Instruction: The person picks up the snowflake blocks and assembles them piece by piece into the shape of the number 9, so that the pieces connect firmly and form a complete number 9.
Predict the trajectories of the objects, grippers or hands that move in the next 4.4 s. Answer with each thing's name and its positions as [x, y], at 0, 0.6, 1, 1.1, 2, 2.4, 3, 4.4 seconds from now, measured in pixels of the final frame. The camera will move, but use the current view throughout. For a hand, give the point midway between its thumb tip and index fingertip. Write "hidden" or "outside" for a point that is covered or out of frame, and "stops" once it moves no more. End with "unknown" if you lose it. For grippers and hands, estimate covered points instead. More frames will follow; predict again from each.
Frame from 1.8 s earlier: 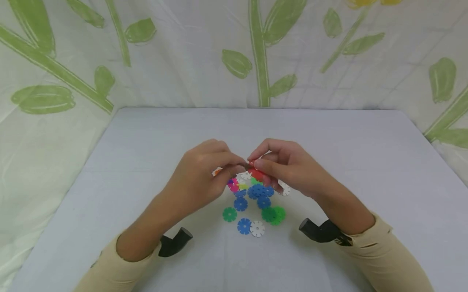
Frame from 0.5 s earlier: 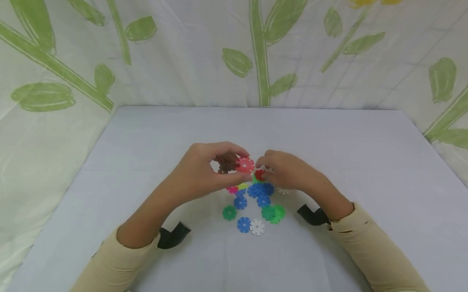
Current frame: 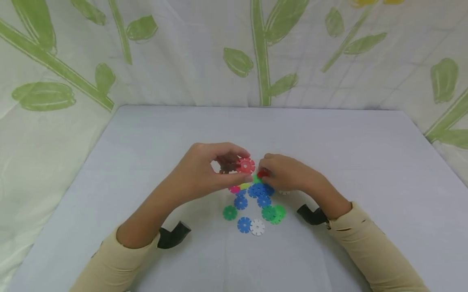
multicolored snowflake block chain: [230, 170] [229, 172] [231, 172] [230, 172] [228, 194] [231, 191] [221, 184] [223, 183]
red snowflake block: [246, 166] [246, 165] [247, 167] [246, 166] [244, 172] [241, 166] hidden [223, 162]
red snowflake block: [263, 173] [264, 165] [264, 166] [262, 165] [255, 168] [254, 161] [238, 161] [233, 155]
blue snowflake block: [257, 190] [257, 190] [257, 190] [257, 190] [257, 190] [257, 190] [257, 189] [253, 161]
left hand: [246, 170] [246, 170] [246, 171] [246, 172] [246, 179] [245, 171] [235, 164] [228, 156]
right hand: [258, 179] [262, 175] [260, 175] [259, 175] [253, 177] [251, 172] [253, 189] [251, 159]

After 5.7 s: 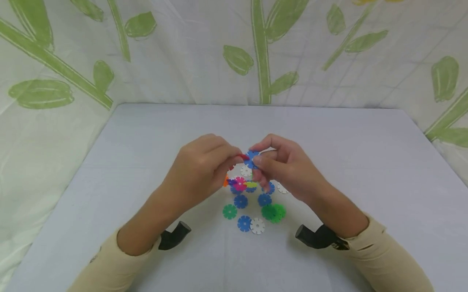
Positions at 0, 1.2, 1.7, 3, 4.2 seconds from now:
multicolored snowflake block chain: [231, 180] [220, 160] stops
red snowflake block: [243, 157] [224, 153] [225, 154] [223, 153] [216, 154]
blue snowflake block: [252, 159] [240, 153] [241, 155] [239, 154] [231, 154]
blue snowflake block: [244, 224] [244, 223] [240, 223] [257, 153] [246, 152]
right hand: [250, 160] [240, 223] [234, 225] [253, 161] [250, 170]

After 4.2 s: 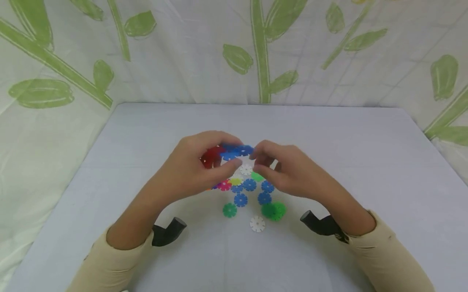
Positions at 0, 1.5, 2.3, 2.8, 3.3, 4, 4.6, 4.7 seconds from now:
multicolored snowflake block chain: [222, 160] [224, 178] [231, 179] [234, 180] [235, 169] [227, 163] stops
blue snowflake block: [246, 150] [236, 147] [245, 152] [245, 156] [235, 161] [228, 155] stops
blue snowflake block: [265, 199] [262, 175] [257, 157] [255, 161] [249, 162] [241, 157] stops
left hand: [239, 158] [228, 149] [236, 155] [236, 158] [247, 168] [239, 163] stops
right hand: [249, 169] [261, 177] [256, 156] [254, 161] [251, 160] [259, 183] [264, 185] [263, 183]

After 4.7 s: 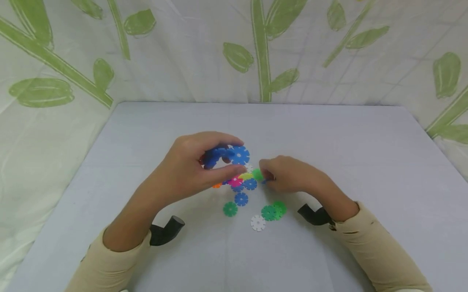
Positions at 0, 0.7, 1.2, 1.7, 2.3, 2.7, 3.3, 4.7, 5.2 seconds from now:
multicolored snowflake block chain: [227, 162] [227, 162] [229, 164] [226, 167] [220, 165] [220, 165] [219, 164] [233, 185] [235, 189]
blue snowflake block: [240, 156] [241, 155] [243, 158] [237, 161] [226, 155] [226, 156] [224, 154] hidden hidden
blue snowflake block: [266, 182] [259, 158] [259, 158] [253, 161] [242, 156] [243, 157] [241, 153] [239, 156] [243, 157]
blue snowflake block: [237, 187] [237, 187] [237, 187] [237, 187] [237, 187] [241, 188] [249, 191] [254, 161] [258, 162]
right hand: [264, 182] [257, 168] [257, 167] [248, 168] [240, 184] [239, 191] [244, 191] [250, 159] [252, 160]

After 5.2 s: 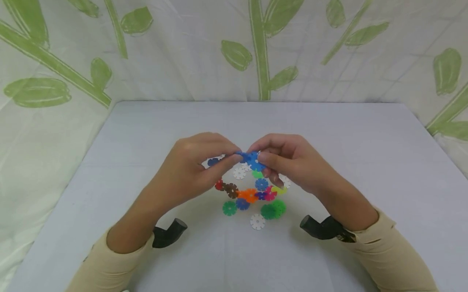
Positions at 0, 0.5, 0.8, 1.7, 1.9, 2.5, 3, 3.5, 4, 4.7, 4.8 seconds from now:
multicolored snowflake block chain: [234, 188] [231, 184] [241, 187] [207, 185] [204, 187] [207, 188] [210, 185] [222, 187] [235, 183] stops
blue snowflake block: [256, 161] [251, 159] [249, 163] [216, 145] [217, 147] [220, 149] [222, 150] [233, 156] [239, 159] stops
blue snowflake block: [243, 204] [243, 204] [243, 204] [243, 204] [243, 204] [249, 203] [256, 162] [253, 155] [258, 157] [255, 154] [252, 152]
left hand: [238, 161] [238, 160] [249, 168] [218, 150] [220, 151] [222, 155] [225, 157] [236, 163] [242, 163] stops
right hand: [251, 159] [247, 157] [250, 157] [248, 197] [242, 206] [242, 204] [248, 170] [247, 166] [251, 166] [248, 167] [246, 166]

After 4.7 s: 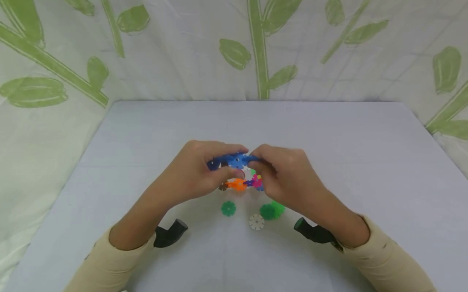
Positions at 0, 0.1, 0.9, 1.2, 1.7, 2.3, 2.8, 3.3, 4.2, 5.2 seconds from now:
multicolored snowflake block chain: [233, 182] [231, 183] [221, 188] [222, 184] [225, 184] [231, 186] [233, 185] [235, 188] [234, 177] [234, 171]
blue snowflake block: [237, 161] [235, 159] [220, 157] hidden hidden hidden hidden hidden hidden hidden
blue snowflake block: [252, 158] [250, 155] [237, 158] [236, 156] [231, 151] [236, 155] [239, 157] [225, 132] hidden hidden
blue snowflake block: hidden hidden [261, 181] [260, 175] [258, 162] [254, 158] [252, 162] [240, 136] [228, 122] [230, 126]
left hand: [242, 165] [242, 165] [231, 164] [229, 161] [227, 155] [234, 160] [239, 164] [222, 136] [210, 124] [217, 126]
right hand: [247, 167] [245, 167] [256, 187] [259, 188] [254, 164] [250, 159] [249, 163] [270, 125] [257, 135] [255, 134]

